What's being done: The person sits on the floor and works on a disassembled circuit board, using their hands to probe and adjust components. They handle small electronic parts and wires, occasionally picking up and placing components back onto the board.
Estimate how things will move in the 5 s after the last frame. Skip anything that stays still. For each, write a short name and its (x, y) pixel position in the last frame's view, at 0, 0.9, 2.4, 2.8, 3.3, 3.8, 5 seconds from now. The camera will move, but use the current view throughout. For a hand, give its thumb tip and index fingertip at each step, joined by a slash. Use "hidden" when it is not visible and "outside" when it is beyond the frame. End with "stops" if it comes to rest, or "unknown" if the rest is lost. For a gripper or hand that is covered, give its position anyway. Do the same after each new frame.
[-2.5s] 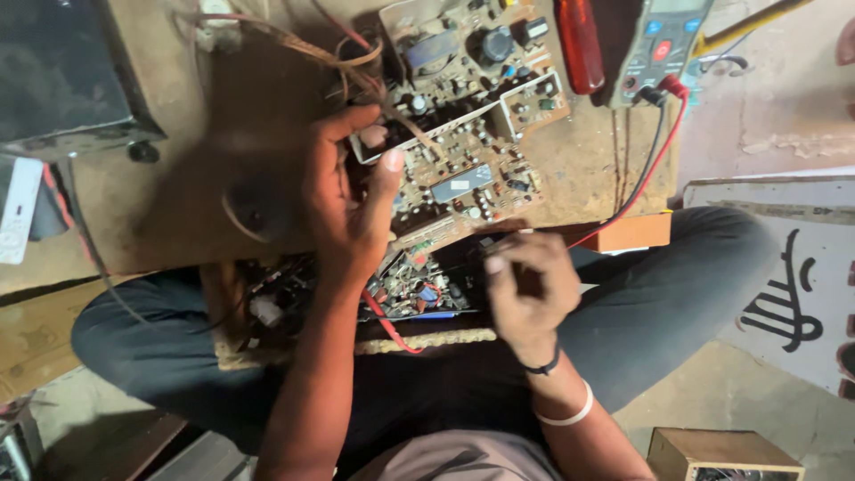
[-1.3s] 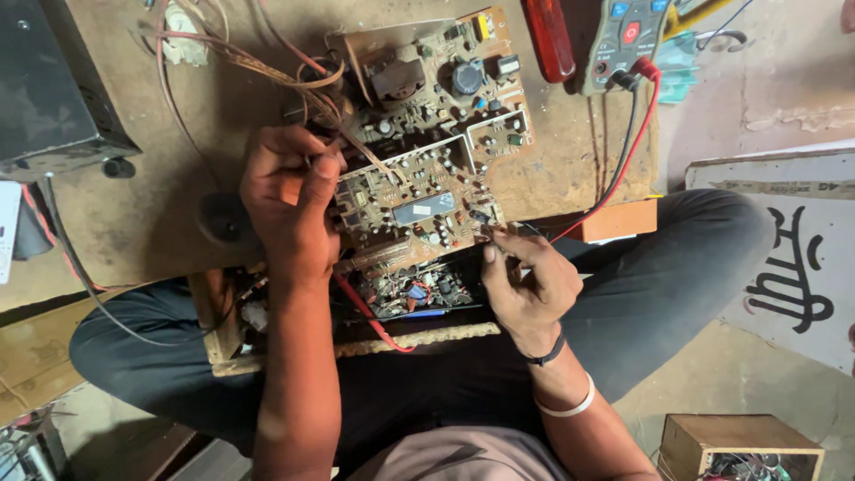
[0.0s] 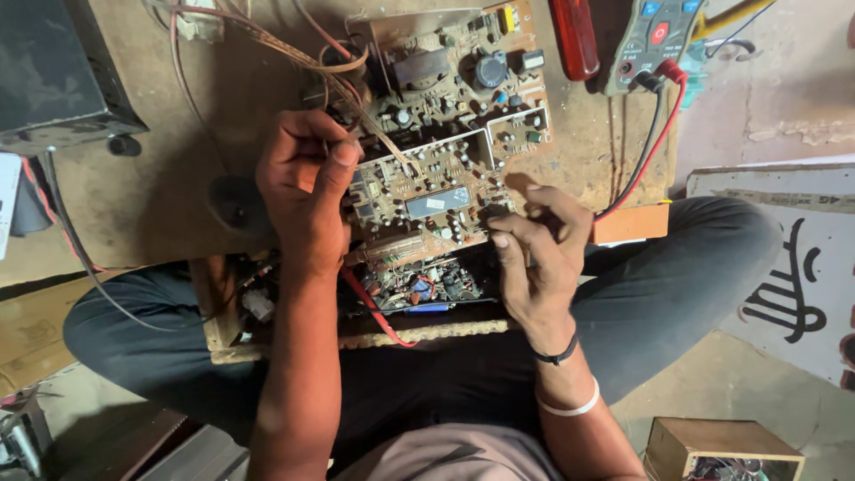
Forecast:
small black component with wire legs: (492, 227) hidden hidden (481, 239) (495, 246) (482, 255) (476, 254)
right hand: (500, 230)/(501, 224) (502, 235)/(499, 229) (500, 235)/(503, 226) (491, 242)/(499, 236) (498, 247)/(511, 240) (483, 253)/(496, 250) (474, 261)/(484, 237)

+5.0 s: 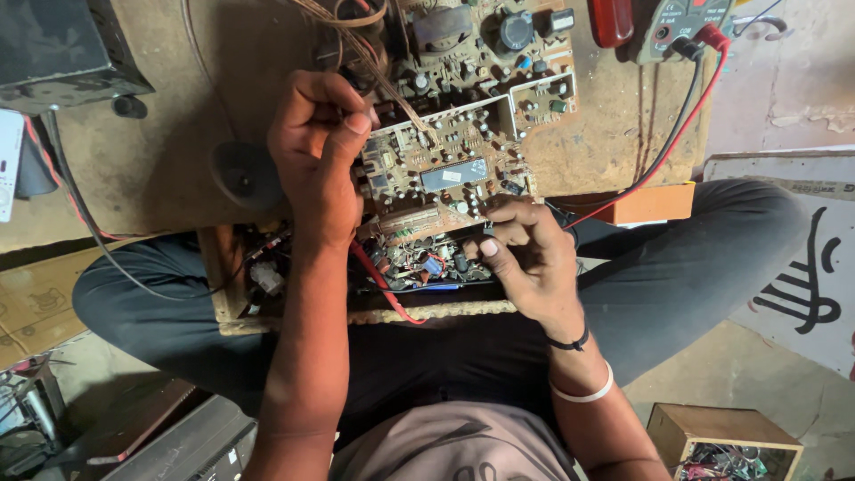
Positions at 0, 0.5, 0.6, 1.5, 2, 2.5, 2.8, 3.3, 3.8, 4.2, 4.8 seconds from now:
small black component with wire legs: (488, 234) (491, 235) (501, 242) (522, 234) (491, 225) (497, 225) (498, 231) (485, 224) (488, 222) (488, 220) (492, 250)
right hand: (485, 241)/(496, 217) (493, 242)/(498, 221) (501, 240)/(498, 223) (522, 231)/(532, 213) (497, 228)/(509, 219) (496, 227)/(513, 225) (495, 232)/(515, 237) (484, 228)/(509, 237) (487, 229)/(503, 220) (489, 226)/(500, 219) (497, 250)/(502, 212)

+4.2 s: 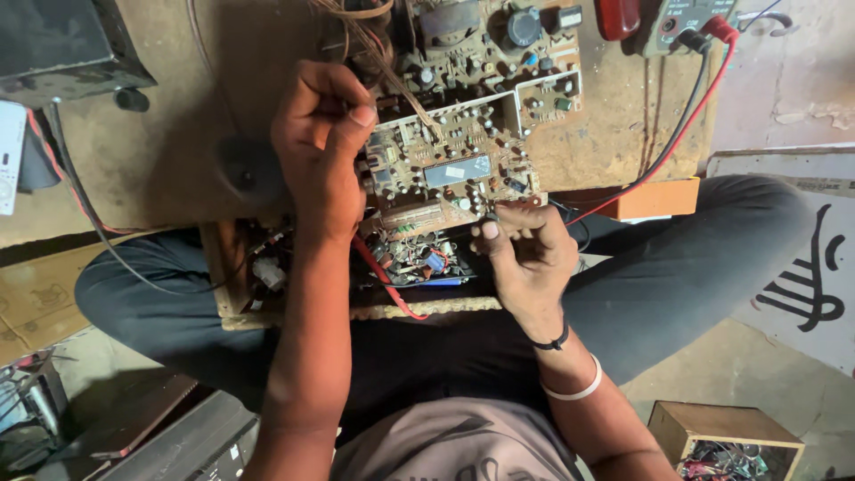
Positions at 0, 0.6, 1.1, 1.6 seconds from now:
small black component with wire legs: (490, 216) (495, 246) (496, 238) (482, 240)
right hand: (492, 222)/(503, 215) (499, 246)/(505, 208) (501, 240)/(501, 203) (491, 246)/(502, 181)

